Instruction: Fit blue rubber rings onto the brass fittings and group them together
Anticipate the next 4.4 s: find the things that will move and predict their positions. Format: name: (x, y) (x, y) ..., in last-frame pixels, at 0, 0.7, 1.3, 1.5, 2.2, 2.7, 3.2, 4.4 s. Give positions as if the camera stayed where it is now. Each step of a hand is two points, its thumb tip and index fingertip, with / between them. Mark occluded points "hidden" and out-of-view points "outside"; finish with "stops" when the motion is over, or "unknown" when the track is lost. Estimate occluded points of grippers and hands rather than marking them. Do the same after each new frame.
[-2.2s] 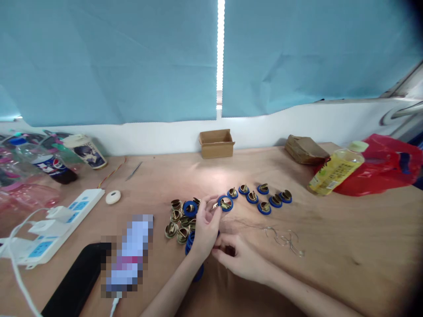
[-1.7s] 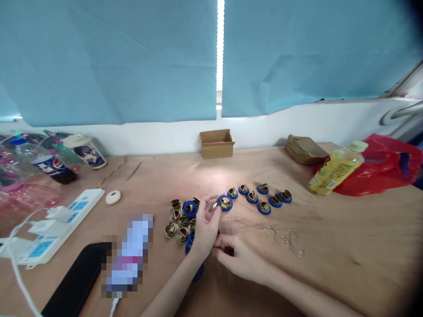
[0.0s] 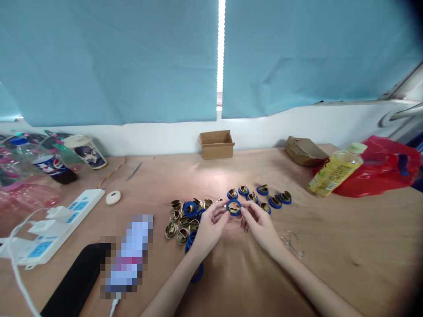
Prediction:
brass fitting: (234, 210) (234, 215) (235, 216) (234, 215) (233, 218) (233, 219) (234, 219) (230, 207)
left hand: (232, 212)/(230, 202) (233, 218)/(234, 205) (234, 222)/(236, 207) (231, 216)/(235, 204) (227, 212)/(231, 213) (227, 212)/(229, 215) (227, 213)/(229, 216) (231, 214)/(232, 203)
right hand: (239, 208)/(237, 211) (239, 214)/(233, 209) (238, 219)/(232, 211) (239, 214)/(235, 208) stops

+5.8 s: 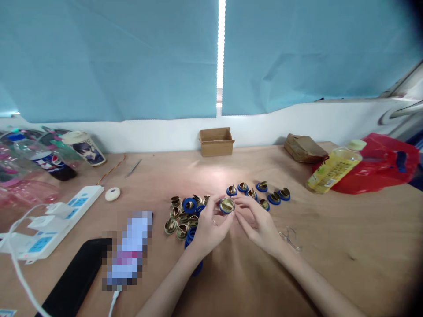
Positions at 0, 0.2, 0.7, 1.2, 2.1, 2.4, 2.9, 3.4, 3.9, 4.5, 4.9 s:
blue rubber ring: (227, 207) (228, 208) (234, 214) (235, 217) (236, 218) (236, 217) (236, 217) (229, 210) (230, 211) (234, 215) (234, 216)
brass fitting: (227, 205) (228, 207) (235, 212) (236, 216) (237, 217) (237, 217) (237, 216) (229, 208) (231, 211) (233, 215) (234, 216)
thin wire clip: hidden hidden hidden hidden hidden (265, 222) (266, 223) (252, 197) (240, 205) (237, 209) (237, 211)
left hand: (231, 213)/(227, 198) (233, 215)/(229, 198) (239, 221)/(233, 200) (240, 225)/(238, 206) (239, 226)/(239, 208) (240, 226)/(239, 207) (240, 226)/(239, 207) (237, 218)/(225, 197) (236, 220)/(232, 203) (237, 223)/(239, 207) (237, 222)/(239, 206)
right hand: (240, 213)/(233, 204) (259, 198)/(255, 195) (268, 224)/(270, 223) (264, 225)/(274, 227) (266, 224)/(266, 227) (267, 224)/(266, 229) (270, 221)/(270, 226) (256, 198)/(255, 204) (241, 202)/(246, 211) (237, 208)/(241, 215) (235, 208)/(244, 220)

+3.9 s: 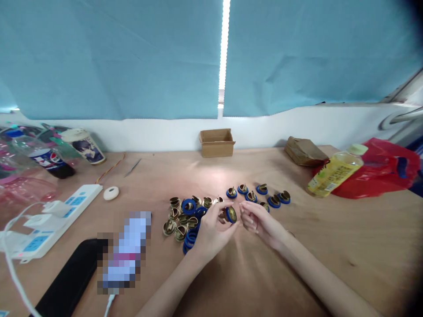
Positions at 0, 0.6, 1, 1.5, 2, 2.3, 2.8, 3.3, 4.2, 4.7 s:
left hand: (236, 222)/(232, 206) (237, 225)/(239, 210) (237, 224)/(239, 209) (235, 225)/(241, 209) (236, 225)/(241, 210) (239, 227)/(238, 208) stops
right hand: (242, 204)/(246, 214) (237, 210)/(241, 218) (236, 211)/(245, 223) (237, 211)/(246, 225) (236, 214)/(244, 223) (237, 211)/(240, 220) (238, 210)/(239, 218) (238, 212)/(238, 218) (238, 212)/(237, 218) (239, 212)/(239, 214)

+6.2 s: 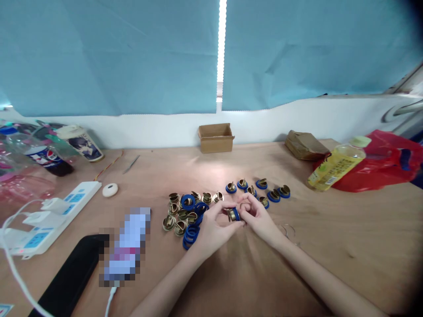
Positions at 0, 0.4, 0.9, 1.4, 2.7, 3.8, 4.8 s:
blue rubber ring: (235, 214) (230, 212) (231, 213) (231, 212) (242, 219) (244, 223) (244, 225)
brass fitting: (233, 215) (228, 213) (231, 213) (232, 210) (243, 215) stops
left hand: (241, 223)/(236, 207) (235, 219)/(234, 199) (229, 220)/(238, 202) (235, 219)/(238, 203) (239, 220)/(239, 217) (238, 223)/(242, 223) (234, 223)/(245, 224)
right hand: (236, 210)/(239, 205) (239, 208)/(241, 207) (239, 218)/(234, 215) (237, 209)/(235, 208) (247, 212)/(246, 209) (248, 216)/(247, 212) (246, 218)/(245, 213)

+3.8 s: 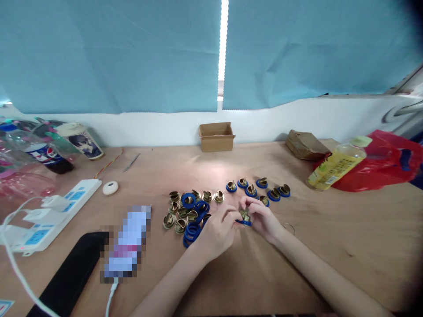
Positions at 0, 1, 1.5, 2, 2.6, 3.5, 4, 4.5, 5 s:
blue rubber ring: (244, 222) (244, 223) (244, 223) (243, 225) (245, 224) (234, 218) (234, 218) (235, 217) (242, 220)
right hand: (248, 214)/(247, 211) (247, 216)/(245, 212) (246, 216)/(244, 212) (244, 215)/(243, 212) (242, 214)/(242, 211) (240, 212)/(240, 210) stops

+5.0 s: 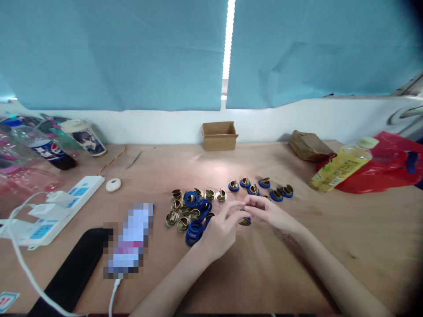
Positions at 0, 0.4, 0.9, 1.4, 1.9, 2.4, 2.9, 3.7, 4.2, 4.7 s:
blue rubber ring: (245, 218) (244, 214) (274, 188) (294, 205) stops
brass fitting: (245, 221) (246, 209) (277, 186) (295, 202) stops
blue rubber ring: hidden hidden (204, 206) (204, 206) (204, 206) (209, 208) (211, 205) (214, 200) (232, 203) (236, 206)
brass fitting: (221, 195) (221, 195) (221, 195) (221, 195) (221, 195) (221, 195) (223, 194) (239, 207) (239, 208) (243, 205)
left hand: (238, 219)/(250, 217) (238, 212)/(246, 207) (244, 227)/(249, 223) (244, 228)/(250, 222) (242, 225)/(247, 225) (221, 207)/(220, 209) (214, 223)/(215, 224) (219, 200)/(218, 200) (228, 203)/(223, 205) (232, 211)/(235, 199)
right hand: (243, 210)/(245, 212) (246, 199)/(249, 207) (281, 181)/(280, 179) (296, 194)/(296, 193) (280, 187)/(281, 189) (231, 206)/(226, 195) (220, 196)/(220, 195) (231, 209)/(235, 207) (229, 211)/(227, 203) (236, 211)/(241, 202)

